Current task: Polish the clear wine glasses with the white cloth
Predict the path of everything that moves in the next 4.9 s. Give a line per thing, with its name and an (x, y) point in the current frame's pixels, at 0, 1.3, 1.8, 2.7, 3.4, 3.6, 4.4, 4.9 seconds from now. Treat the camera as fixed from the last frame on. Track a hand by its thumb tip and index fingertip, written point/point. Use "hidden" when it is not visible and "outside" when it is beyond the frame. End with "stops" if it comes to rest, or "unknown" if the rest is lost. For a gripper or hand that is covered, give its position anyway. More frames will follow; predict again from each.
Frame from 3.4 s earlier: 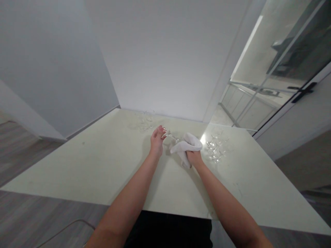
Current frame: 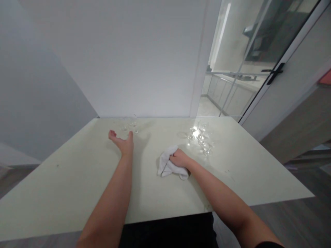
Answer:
white cloth: (169, 164) (177, 147) (178, 148) stops
clear wine glass: (123, 132) (172, 142) (175, 145) (172, 144) (170, 143) (172, 145) stops
left hand: (132, 131)/(112, 129) (175, 150)/(174, 137) (176, 150)/(176, 148) (171, 145)/(170, 143) (170, 144)/(169, 140) (171, 142)/(170, 144) (172, 147)/(171, 143) (173, 150)/(174, 144)
right hand: (169, 156)/(165, 157) (178, 141)/(180, 137) (180, 140)/(182, 137) (180, 139)/(180, 139) (180, 141)/(180, 138) (178, 142)/(179, 138) (181, 140)/(182, 137) (182, 139)/(185, 137)

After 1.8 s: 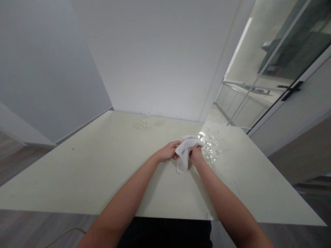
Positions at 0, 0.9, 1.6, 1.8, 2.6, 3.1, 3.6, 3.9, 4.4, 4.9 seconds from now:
left hand: (183, 152)/(184, 150) (179, 146)/(178, 144) (178, 145)/(178, 141) (179, 144)/(178, 145) (179, 148)/(179, 145) (180, 151)/(181, 146) (183, 151)/(182, 148) (179, 142)/(178, 146) (180, 147)/(178, 148) (180, 153)/(182, 152)

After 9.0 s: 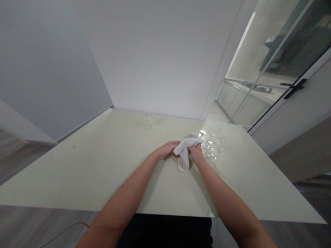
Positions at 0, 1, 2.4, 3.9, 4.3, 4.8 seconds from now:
white cloth: (185, 150) (186, 150) (188, 159) hidden (186, 160) (187, 159)
left hand: (183, 147)/(183, 149) (182, 148)/(182, 149) (180, 147)/(180, 139) (182, 149)/(185, 135) stops
right hand: (186, 142)/(188, 138) (188, 142)/(189, 139) (184, 145)/(184, 144) unknown

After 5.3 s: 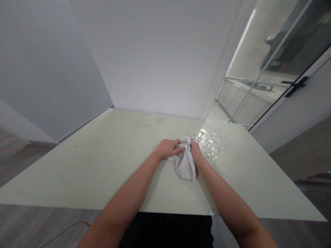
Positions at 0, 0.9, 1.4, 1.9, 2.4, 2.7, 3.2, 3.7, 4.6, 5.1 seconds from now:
white cloth: (185, 161) (187, 164) (185, 165) (183, 165) (182, 170) (181, 170) (183, 170) (179, 157) stops
clear wine glass: (182, 146) (182, 147) (175, 137) (177, 139) (178, 139) (177, 140) (179, 139) (172, 135) (176, 134) (178, 135)
left hand: (183, 150)/(180, 144) (183, 151)/(180, 145) (169, 130)/(175, 132) (178, 135)/(175, 130) (176, 135)/(180, 131) (178, 137)/(180, 131) (177, 136)/(182, 133) (167, 129)/(171, 127) (176, 135)/(174, 127) (182, 140)/(177, 128)

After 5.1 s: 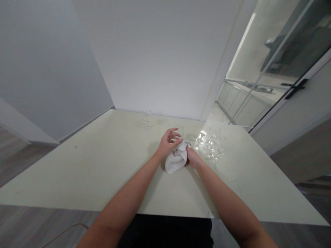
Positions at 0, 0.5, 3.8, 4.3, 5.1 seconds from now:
white cloth: (176, 158) (182, 187) hidden (178, 184) (191, 149)
clear wine glass: (178, 136) (172, 136) (200, 144) hidden hidden
clear wine glass: (147, 120) (147, 120) (147, 120) (144, 121) (185, 149)
left hand: (182, 141)/(177, 129) (177, 136)/(169, 124) (197, 162)/(200, 148) (152, 119)/(134, 117) (189, 160)/(187, 151)
right hand: (182, 144)/(177, 145) (171, 169)/(170, 171) unknown

